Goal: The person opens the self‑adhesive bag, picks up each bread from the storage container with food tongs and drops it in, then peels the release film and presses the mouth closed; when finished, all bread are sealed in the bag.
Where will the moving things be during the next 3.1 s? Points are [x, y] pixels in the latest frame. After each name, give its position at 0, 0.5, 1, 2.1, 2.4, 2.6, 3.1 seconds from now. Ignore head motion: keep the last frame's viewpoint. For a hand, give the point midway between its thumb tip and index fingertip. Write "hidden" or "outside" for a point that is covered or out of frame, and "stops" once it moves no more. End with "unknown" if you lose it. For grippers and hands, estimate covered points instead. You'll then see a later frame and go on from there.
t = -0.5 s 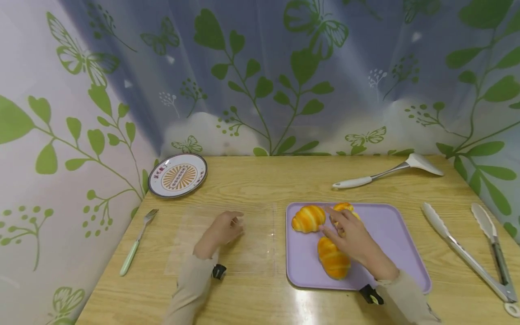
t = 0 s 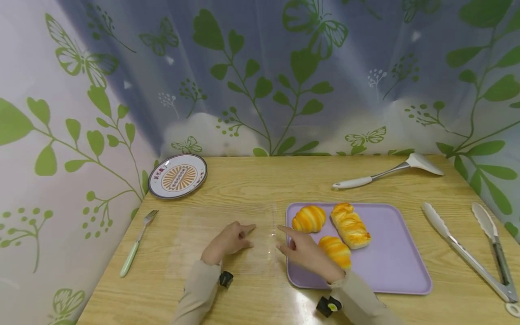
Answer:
clear plastic self-adhesive bag: [227, 239] [229, 240] [231, 239] [234, 234] [234, 234] [235, 233] [233, 228]
left hand: [255, 231] [253, 232] [226, 232] [216, 225] stops

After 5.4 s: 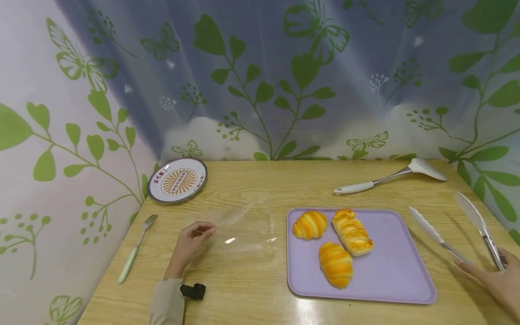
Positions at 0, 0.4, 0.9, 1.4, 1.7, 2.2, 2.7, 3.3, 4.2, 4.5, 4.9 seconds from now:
metal tongs with white tips: [469, 244] [429, 245] [409, 236] [415, 248] [420, 251] [411, 244] [409, 238] [342, 234] [312, 227] [302, 232] [289, 238]
rectangular golden bread: [352, 232] [352, 232] [352, 232] [364, 229] [363, 234] [362, 233] [360, 222] [296, 223] [272, 226] [264, 231] [253, 238]
right hand: [463, 247] [433, 243] [409, 234] [420, 246] [426, 248] [415, 242] [414, 239] [349, 233] [322, 224] [315, 227] [302, 233]

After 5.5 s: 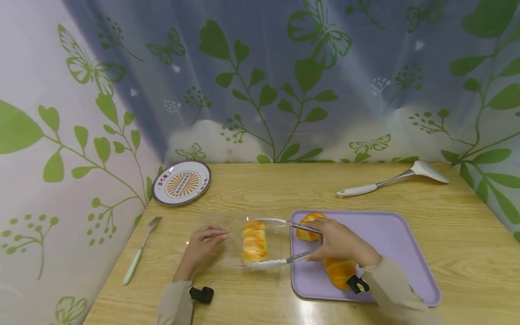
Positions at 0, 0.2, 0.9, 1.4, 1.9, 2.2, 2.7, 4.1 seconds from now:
metal tongs with white tips: [290, 242] [291, 243] [289, 243] [285, 242] [278, 242] [273, 241] [276, 241] [264, 240]
rectangular golden bread: [253, 242] [256, 242] [252, 241] [247, 240] [239, 239] [236, 239] [238, 240] [228, 237]
right hand: [303, 239] [302, 238] [302, 240] [295, 239] [290, 240] [286, 238] [287, 238] [276, 236]

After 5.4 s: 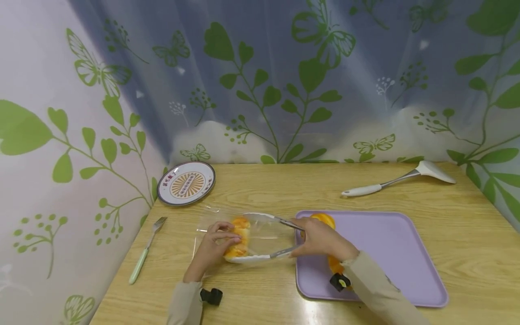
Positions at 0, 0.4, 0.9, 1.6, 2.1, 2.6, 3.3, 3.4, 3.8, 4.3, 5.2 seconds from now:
metal tongs with white tips: [276, 238] [278, 238] [276, 238] [271, 236] [271, 239] [268, 239] [263, 239] stops
rectangular golden bread: [239, 237] [239, 236] [237, 236] [232, 233] [234, 236] [231, 235] [227, 235] [226, 236] [227, 235] [223, 237] [216, 238]
left hand: [240, 236] [239, 235] [238, 233] [239, 232] [241, 233] [240, 233] [230, 228] stops
right hand: [287, 234] [289, 234] [288, 234] [283, 233] [284, 236] [279, 235] [274, 235] [275, 235] [276, 234] [275, 234] [271, 235]

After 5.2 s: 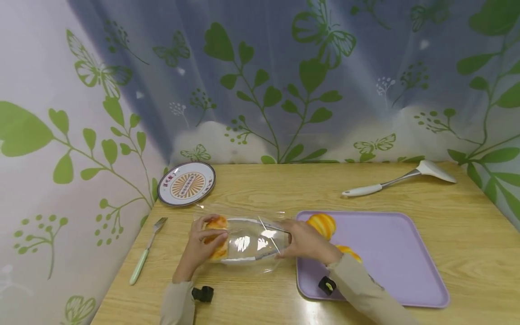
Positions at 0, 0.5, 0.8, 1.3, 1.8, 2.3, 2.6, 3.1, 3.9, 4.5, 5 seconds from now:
metal tongs with white tips: [262, 240] [260, 240] [275, 235] [298, 242] [358, 233] [380, 244] [368, 248] [356, 242] [331, 242] [291, 236] [293, 240]
small striped croissant: [322, 226] [322, 226] [322, 226] [322, 226] [322, 226] [322, 226] [322, 226] [319, 227] [290, 233] [251, 240] [251, 240]
left hand: [229, 232] [226, 233] [223, 231] [219, 227] [228, 229] [241, 229] [241, 226] [238, 223] stops
right hand: [272, 235] [271, 235] [284, 231] [309, 237] [366, 238] [380, 248] [371, 252] [361, 247] [340, 246] [299, 233] [301, 238]

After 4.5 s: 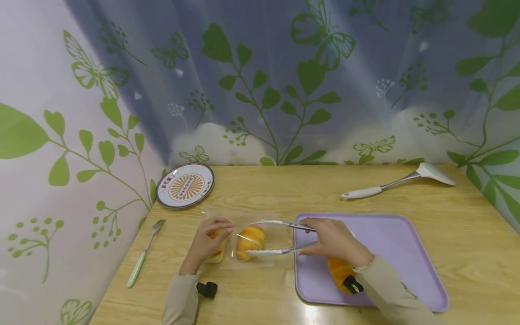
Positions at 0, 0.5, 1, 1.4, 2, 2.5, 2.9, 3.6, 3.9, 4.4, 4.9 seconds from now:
metal tongs with white tips: [290, 238] [291, 242] [277, 238] [275, 239] [277, 241] [273, 238] [278, 240] [282, 239] [305, 242] [368, 267] [409, 287]
small striped croissant: [249, 243] [249, 242] [237, 240] stops
right hand: [298, 235] [300, 241] [288, 237] [284, 236] [284, 238] [281, 237] [288, 239] [292, 237] [315, 241] [373, 267] [414, 283]

